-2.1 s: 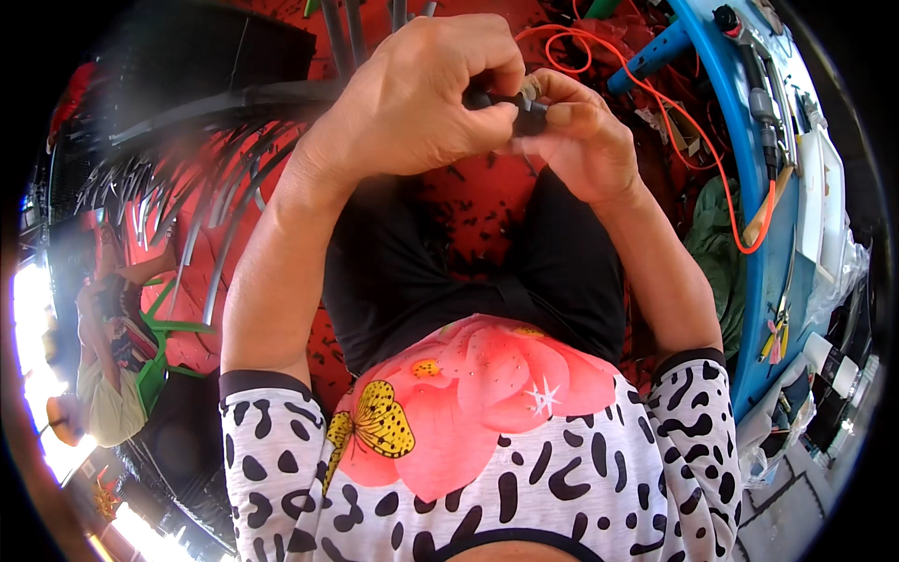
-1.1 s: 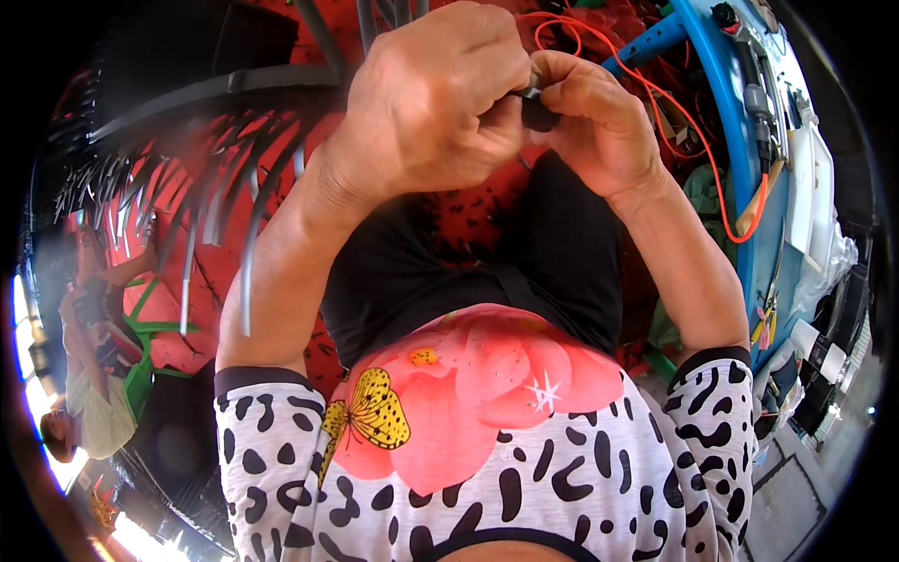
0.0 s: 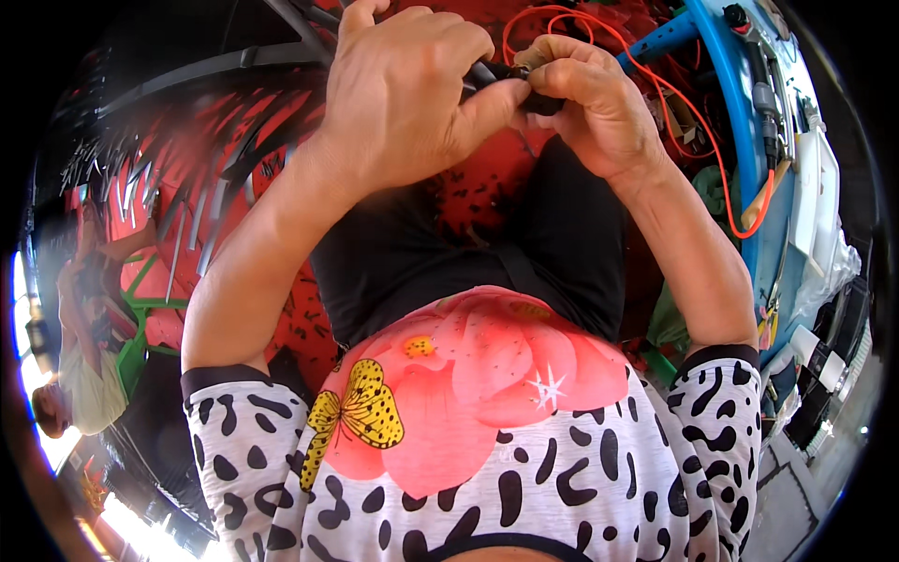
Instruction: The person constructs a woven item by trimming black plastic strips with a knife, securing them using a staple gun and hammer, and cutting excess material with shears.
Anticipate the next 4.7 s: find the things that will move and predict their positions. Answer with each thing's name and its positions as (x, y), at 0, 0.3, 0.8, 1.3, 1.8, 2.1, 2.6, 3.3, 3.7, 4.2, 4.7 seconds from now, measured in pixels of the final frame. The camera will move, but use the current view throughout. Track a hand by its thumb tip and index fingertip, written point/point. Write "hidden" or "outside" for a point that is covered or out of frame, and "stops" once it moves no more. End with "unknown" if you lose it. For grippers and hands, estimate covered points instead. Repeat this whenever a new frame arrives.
black woven plastic item with loose strips: (295, 63) (281, 69) (381, 57) outside outside outside outside outside (285, 3) outside outside
gray and red pneumatic staple gun: (759, 70) (759, 70) (759, 70) (759, 70) (759, 70) (745, 81) (773, 89) (722, 98) (716, 85) (726, 36) outside
left hand: (504, 92)/(475, 59) (502, 81)/(468, 68) (496, 34)/(463, 49) outside (476, 2)/(452, 4) (498, 6)/(471, 12) (511, 7)/(480, 15) (501, 28)/(473, 38) (503, 42)/(473, 49) (506, 35)/(481, 46) (488, 29)/(489, 34)
right hand: (542, 69)/(523, 61) (527, 76)/(515, 70) (527, 46)/(504, 41) outside (726, 44)/(749, 65) (728, 90)/(758, 107) (753, 102)/(764, 110) (764, 245)/(700, 108) (753, 246)/(691, 112) (760, 221)/(691, 97) (802, 193)/(697, 56)

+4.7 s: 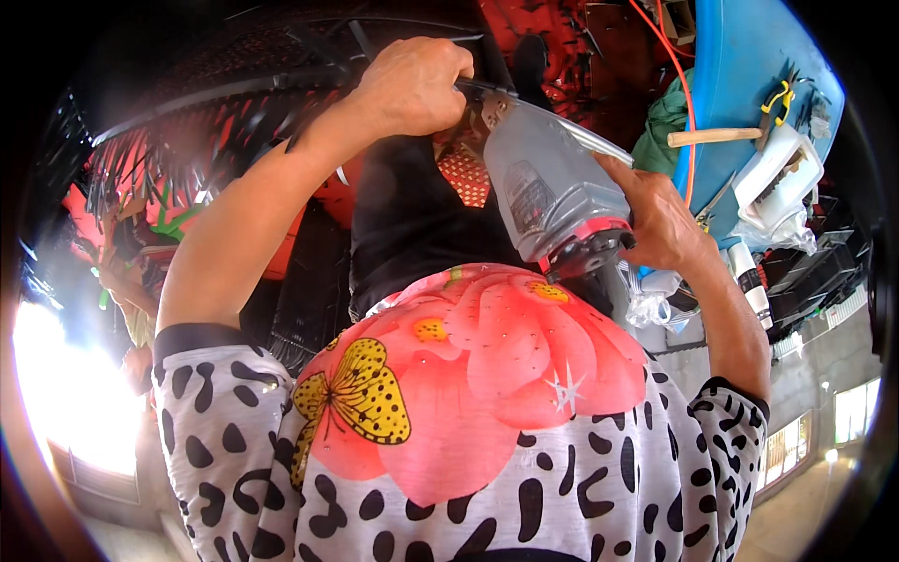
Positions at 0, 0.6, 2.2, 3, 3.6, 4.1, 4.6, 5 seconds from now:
black woven plastic item with loose strips: (288, 73) (310, 57) (309, 25) (221, 135) (228, 169) (231, 173) (268, 174) (275, 178)
gray and red pneumatic staple gun: (555, 190) (590, 168) hidden (773, 206) stops
left hand: (450, 90)/(453, 74) (478, 80)/(489, 66) (522, 26)/(494, 11) (412, 95)/(442, 68) (421, 67)/(454, 50) (417, 76)/(449, 52) (451, 86)/(467, 51) (469, 110)/(481, 89)
right hand: (618, 233)/(583, 141) (628, 218)/(612, 145) (726, 5)/outside (425, 59)/(450, 16) (533, 78)/(508, 22) (479, 68)/(437, 52) (523, 95)/(497, 84) (493, 88)/(478, 87)

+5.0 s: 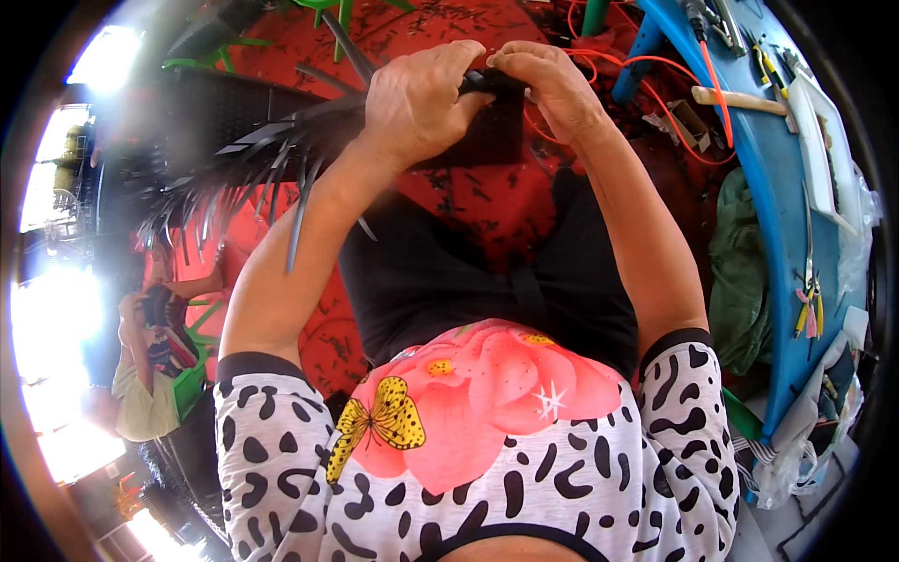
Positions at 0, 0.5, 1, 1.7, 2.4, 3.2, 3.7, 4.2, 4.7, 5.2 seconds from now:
black woven plastic item with loose strips: (334, 124) (332, 122) (331, 125) (389, 143) (407, 135) (428, 79) (440, 65) (439, 74) (429, 71) (330, 130)
left hand: (489, 94)/(481, 45) (466, 77)/(463, 24) (484, 127)/(498, 88) (493, 86)/(486, 58) (498, 52)/(463, 49) outside outside outside outside (514, 79)/(482, 61)
right hand: (494, 57)/(487, 68) (510, 32)/(493, 43) (495, 61)/(496, 48) (488, 42)/(490, 32) (488, 87)/(493, 58) (506, 77)/(524, 56) (508, 53)/(523, 42) (519, 67)/(523, 49) (551, 31)/(549, 19) (490, 19)/(489, 3)

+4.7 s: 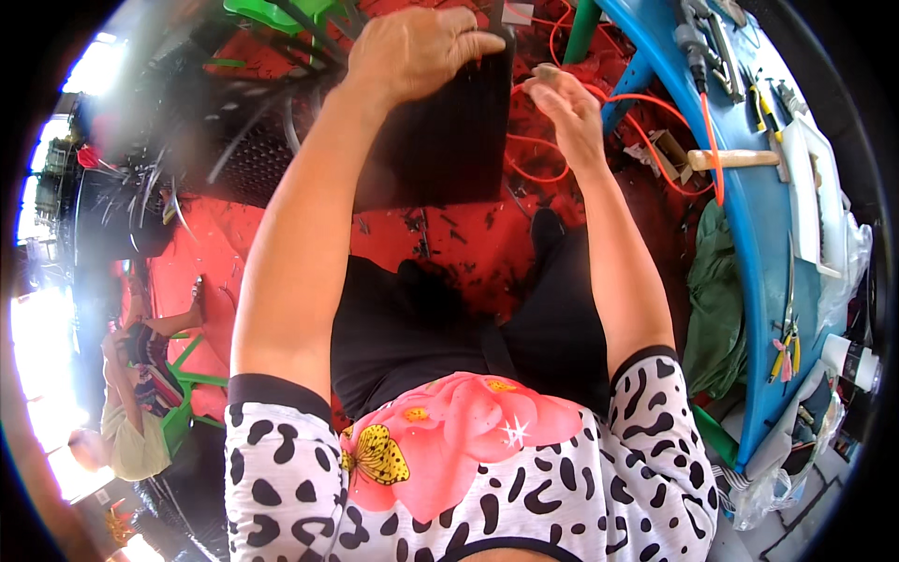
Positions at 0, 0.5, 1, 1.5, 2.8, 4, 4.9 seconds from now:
black woven plastic item with loose strips: (400, 140) (297, 218) (314, 294) (321, 312) (331, 306) (272, 261) (238, 249)
left hand: (498, 40)/(458, 35) (494, 164)/(458, 138) (484, 266)/(466, 259) (482, 292)/(470, 272) (478, 286)/(475, 260) (421, 218)/(450, 182) (393, 189)/(422, 148)
right hand: (537, 83)/(534, 65) (470, 109)/(470, 79) (522, 246)/(512, 240) (531, 314)/(519, 330) (460, 135)/(493, 161) (446, 130)/(432, 83) (406, 123)/(389, 123)

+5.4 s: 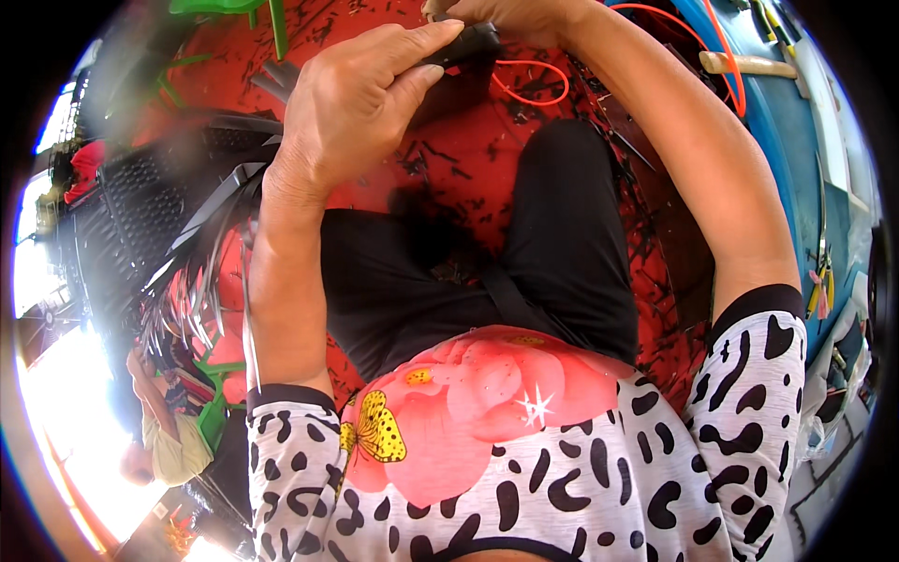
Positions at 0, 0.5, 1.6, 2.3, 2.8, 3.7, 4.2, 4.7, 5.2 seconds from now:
black woven plastic item with loose strips: (253, 157) (252, 159) (274, 167) (291, 173) (300, 194) (323, 180) (318, 177) (300, 147) (299, 141)
left hand: (421, 64)/(448, 19) (438, 69)/(456, 30) (447, 67)/(469, 31) (474, 79)/(485, 46) (496, 97)/(462, 79) (505, 98)/(475, 89) (499, 101)/(473, 84) (468, 69)/(482, 32) (458, 67)/(466, 34)
right hand: (441, 27)/(430, 21) (432, 40)/(429, 37) (461, 89)/(461, 115) (531, 108)/(518, 137) (509, 49)/(519, 97) (491, 59)/(494, 46) (482, 68)/(504, 72) (464, 34)/(482, 46) (536, 16)/(501, 18)

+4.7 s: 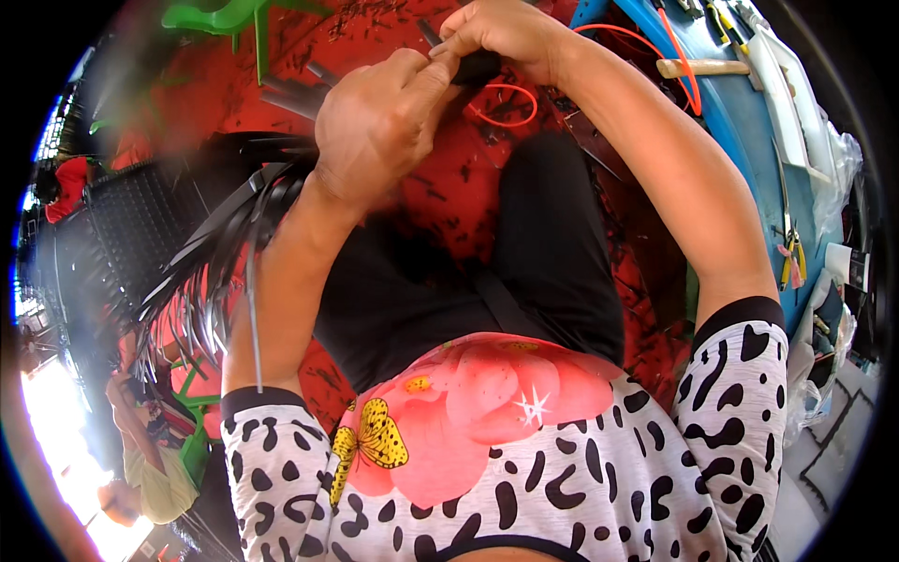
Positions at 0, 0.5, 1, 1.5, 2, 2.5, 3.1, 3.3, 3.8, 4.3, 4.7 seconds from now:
black woven plastic item with loose strips: (281, 166) (282, 159) (282, 158) (281, 156) (280, 150) (279, 152) (273, 150) (272, 149) (329, 135) (334, 109) (335, 111)
left hand: (440, 88)/(454, 52) (430, 86)/(439, 55) (436, 79)/(436, 56) (439, 77)/(437, 55) (439, 72)/(438, 51) (436, 74)/(431, 54) (431, 58)/(431, 41) (429, 55)/(425, 43) (408, 30)/(412, 21) (390, 6)/(397, 2) (386, 9)/(391, 2)
right hand: (435, 55)/(450, 66) (502, 36)/(469, 39) (489, 35)/(468, 39) (481, 64)/(475, 28) (495, 65)/(483, 32) (459, 41)/(461, 47) (475, 64)/(471, 29) (474, 57)/(468, 27) (455, 34)/(449, 0) (432, 17)/outside (419, 14)/outside

